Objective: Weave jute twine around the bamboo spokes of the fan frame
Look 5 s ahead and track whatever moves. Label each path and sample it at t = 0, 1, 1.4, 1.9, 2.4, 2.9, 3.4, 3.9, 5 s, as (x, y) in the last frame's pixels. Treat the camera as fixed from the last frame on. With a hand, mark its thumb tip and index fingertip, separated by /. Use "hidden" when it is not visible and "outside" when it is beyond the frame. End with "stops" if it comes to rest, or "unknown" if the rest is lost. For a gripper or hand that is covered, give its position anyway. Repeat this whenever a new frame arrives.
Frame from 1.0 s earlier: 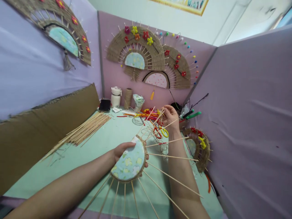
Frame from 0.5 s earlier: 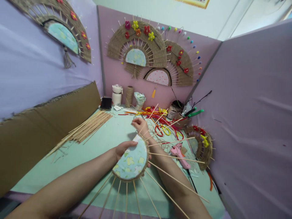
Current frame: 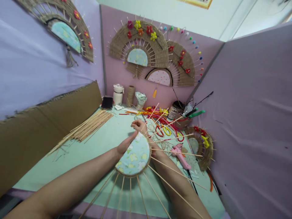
semicircular fan frame with bamboo spokes: (136, 155) (138, 159) (139, 160) (138, 158) (128, 136) (127, 136) (129, 138) (131, 142) (132, 145)
loose jute twine strand: (151, 131) (152, 128) (152, 128) (153, 128) (148, 128) (147, 131) (145, 135) (147, 136) (144, 129)
left hand: (139, 131)/(151, 139) (144, 137)/(145, 136) (145, 139)/(145, 138) (144, 137)/(144, 136) (129, 120)/(128, 119) (129, 119)/(129, 117) (130, 120)/(129, 119) (132, 123)/(131, 122) (134, 127)/(133, 126)
right hand: (132, 124)/(132, 123) (160, 111)/(160, 112) (163, 110)/(166, 109) (166, 112)/(168, 111) (149, 125)/(150, 128) (142, 126)/(141, 120) (133, 122)/(133, 122) (136, 124)/(135, 123) (135, 127)/(137, 128)

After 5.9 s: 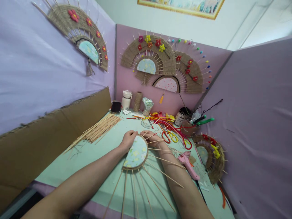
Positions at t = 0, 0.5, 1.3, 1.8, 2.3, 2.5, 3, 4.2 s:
semicircular fan frame with bamboo spokes: (137, 153) (137, 152) (141, 147) (140, 147) (140, 148) (139, 147) (139, 150) (133, 137)
loose jute twine strand: (147, 131) (149, 132) (151, 133) (156, 142) (161, 143) (164, 144) (166, 138) (163, 145)
left hand: (140, 132)/(136, 136) (139, 132)/(136, 137) (144, 137)/(144, 134) (144, 137)/(144, 126) (144, 138)/(145, 129) (144, 137)/(144, 130) (144, 141)/(147, 134) (133, 127)/(134, 123)

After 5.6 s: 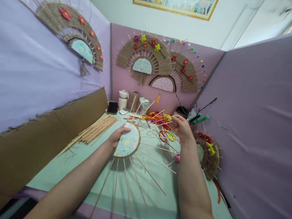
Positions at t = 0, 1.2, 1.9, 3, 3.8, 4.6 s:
semicircular fan frame with bamboo spokes: (129, 141) (127, 135) (126, 135) (129, 133) (125, 129) (122, 129)
loose jute twine strand: (166, 143) hidden (151, 140) (143, 140) (144, 140) (150, 140)
left hand: (131, 131)/(136, 125) (125, 125)/(131, 124) (125, 125)/(130, 123) (127, 124)/(132, 122) (124, 128)/(130, 121) (121, 129)/(129, 120)

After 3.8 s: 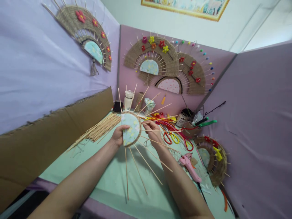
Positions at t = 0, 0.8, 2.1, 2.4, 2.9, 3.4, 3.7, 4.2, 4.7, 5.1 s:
semicircular fan frame with bamboo spokes: (131, 129) (128, 129) (125, 124) (125, 124) (124, 124) (124, 123) (122, 122) (126, 124) (130, 129) (136, 132)
loose jute twine strand: (150, 141) (155, 141) (156, 143) (156, 144) (163, 149) (168, 150) (169, 151) (159, 142) (158, 141) (170, 155)
left hand: (130, 128)/(135, 121) (127, 128)/(135, 120) (124, 121)/(128, 112) (124, 120)/(130, 112) (123, 120)/(129, 114) (122, 120)/(128, 114) (121, 119)/(126, 113) (124, 120)/(131, 114) (129, 124)/(137, 120) (136, 128)/(141, 125)
right hand: (143, 123)/(142, 125) (148, 129)/(146, 128) (144, 149)/(147, 150) (142, 150)/(145, 152) (148, 146)/(149, 147) (172, 122)/(172, 125) (168, 129)/(169, 131) (135, 159)/(135, 160) (138, 150)/(132, 140) (148, 139)/(147, 138)

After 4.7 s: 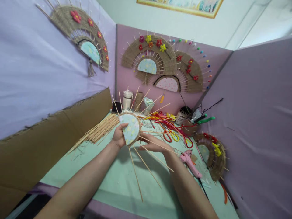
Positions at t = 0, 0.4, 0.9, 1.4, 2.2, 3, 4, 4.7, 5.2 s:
semicircular fan frame with bamboo spokes: (130, 128) (137, 132) (139, 132) (141, 131) (129, 120) (124, 117) (137, 126) (129, 121) (127, 120)
loose jute twine strand: (159, 140) (171, 153) (173, 153) (172, 154) (161, 140) (157, 141) (168, 155) (159, 142) (168, 149)
left hand: (129, 124)/(137, 120) (136, 128)/(141, 124) (142, 133)/(146, 128) (145, 134)/(150, 131) (134, 124)/(138, 120) (129, 118)/(133, 115) (138, 125)/(148, 128) (138, 125)/(138, 120) (138, 125)/(137, 118)
right hand: (139, 149)/(133, 140) (149, 138)/(148, 137) (150, 140)/(147, 139) (152, 140)/(149, 140) (162, 140)/(163, 143) (157, 144)/(155, 148) (143, 161)/(144, 165) (158, 142)/(157, 146) (177, 138)/(175, 141)

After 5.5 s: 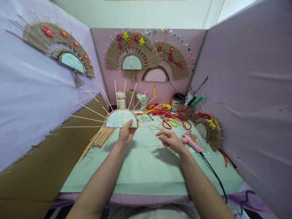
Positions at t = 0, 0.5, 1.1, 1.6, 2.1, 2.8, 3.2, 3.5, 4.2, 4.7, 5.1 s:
semicircular fan frame with bamboo spokes: (122, 119) (137, 124) (136, 124) (135, 123) (136, 123) (129, 120) (130, 121) (137, 124) (145, 129) (135, 123) (131, 121)
loose jute twine strand: (162, 135) (169, 141) (166, 138) (159, 131) (160, 131) (171, 139) (172, 139) (172, 140) (169, 136) (171, 138) (175, 140)
left hand: (133, 120)/(130, 115) (144, 126)/(145, 121) (144, 126)/(145, 122) (146, 128)/(147, 125) (145, 128)/(146, 125) (137, 124)/(136, 121) (139, 126)/(139, 122) (144, 129)/(145, 126) (150, 136)/(155, 133) (141, 129)/(145, 125) (138, 127)/(141, 123)
right hand: (159, 136)/(157, 137) (147, 153)/(149, 157) (152, 136)/(151, 139) (159, 125)/(158, 126) (160, 125)/(159, 126) (169, 130)/(169, 131) (172, 125)/(172, 126) (168, 124)/(168, 125) (167, 122)/(168, 123) (169, 122)/(168, 123) (182, 122)/(183, 125)

